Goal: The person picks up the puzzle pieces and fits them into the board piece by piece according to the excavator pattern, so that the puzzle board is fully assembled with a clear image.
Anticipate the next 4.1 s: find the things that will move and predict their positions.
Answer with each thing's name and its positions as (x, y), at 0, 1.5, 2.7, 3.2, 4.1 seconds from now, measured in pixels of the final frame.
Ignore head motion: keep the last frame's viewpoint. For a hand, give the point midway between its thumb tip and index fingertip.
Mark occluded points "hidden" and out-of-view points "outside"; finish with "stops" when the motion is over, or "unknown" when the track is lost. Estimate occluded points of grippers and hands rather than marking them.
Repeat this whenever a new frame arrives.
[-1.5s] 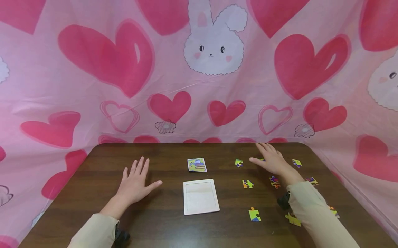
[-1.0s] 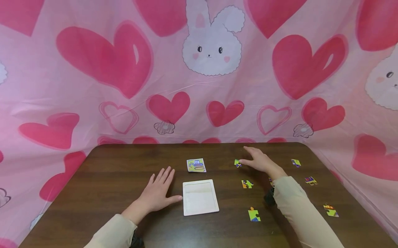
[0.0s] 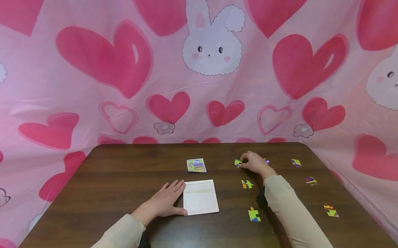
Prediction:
green puzzle piece with excavator arm joint: (238, 163) (191, 190) stops
right hand: (242, 166) (194, 191) (200, 179) (239, 153) (268, 163)

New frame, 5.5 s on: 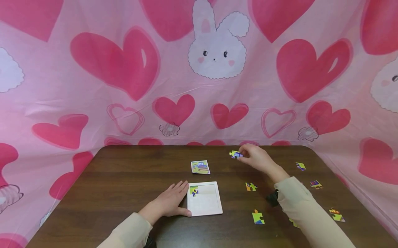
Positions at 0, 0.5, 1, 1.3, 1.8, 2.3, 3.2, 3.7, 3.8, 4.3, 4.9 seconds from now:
green puzzle piece with blue cab window: (236, 155) (208, 178) (204, 187) stops
right hand: (240, 158) (212, 182) (205, 191) (204, 192) (201, 194) (201, 195) (230, 162) (277, 149) (282, 151) (300, 166) (304, 169)

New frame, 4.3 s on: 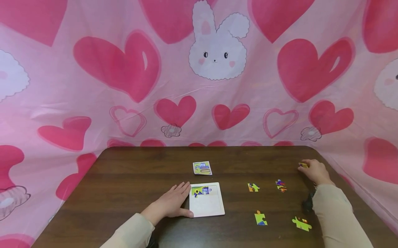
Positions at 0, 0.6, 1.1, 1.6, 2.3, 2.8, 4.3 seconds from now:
green corner puzzle piece with purple cab edge: (304, 165) (302, 168) (303, 169) (292, 160) (247, 158) (220, 178) (212, 190)
right hand: (303, 166) (307, 170) (305, 171) (295, 162) (248, 159) (220, 181) (211, 195)

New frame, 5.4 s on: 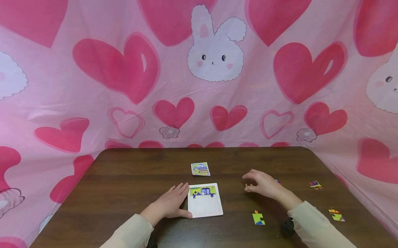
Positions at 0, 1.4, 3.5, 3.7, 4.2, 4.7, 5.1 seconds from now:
green and orange puzzle piece: (250, 187) (249, 188) (195, 201) stops
right hand: (245, 186) (252, 192) (195, 204) (195, 205) (206, 193) (229, 178) (253, 173)

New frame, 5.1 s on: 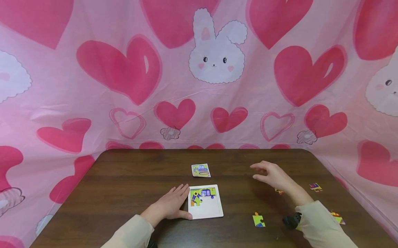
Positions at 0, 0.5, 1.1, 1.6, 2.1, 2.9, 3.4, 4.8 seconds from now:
purple, red and orange puzzle piece: (279, 191) (279, 191) (279, 188) (279, 188) (269, 182) (223, 190) (208, 199) (205, 200)
right hand: (253, 175) (273, 182) (283, 192) (284, 192) (273, 186) (226, 194) (211, 203) (205, 205)

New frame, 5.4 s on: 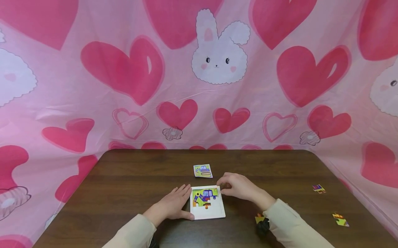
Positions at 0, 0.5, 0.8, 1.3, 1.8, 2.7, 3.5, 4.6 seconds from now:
purple striped puzzle piece: (319, 189) (319, 189) (319, 189) (319, 189) (319, 189) (319, 190) (314, 187) (246, 175)
right hand: (219, 192) (245, 176) (263, 169) (297, 169) (318, 184) (325, 192) (321, 190) (251, 179)

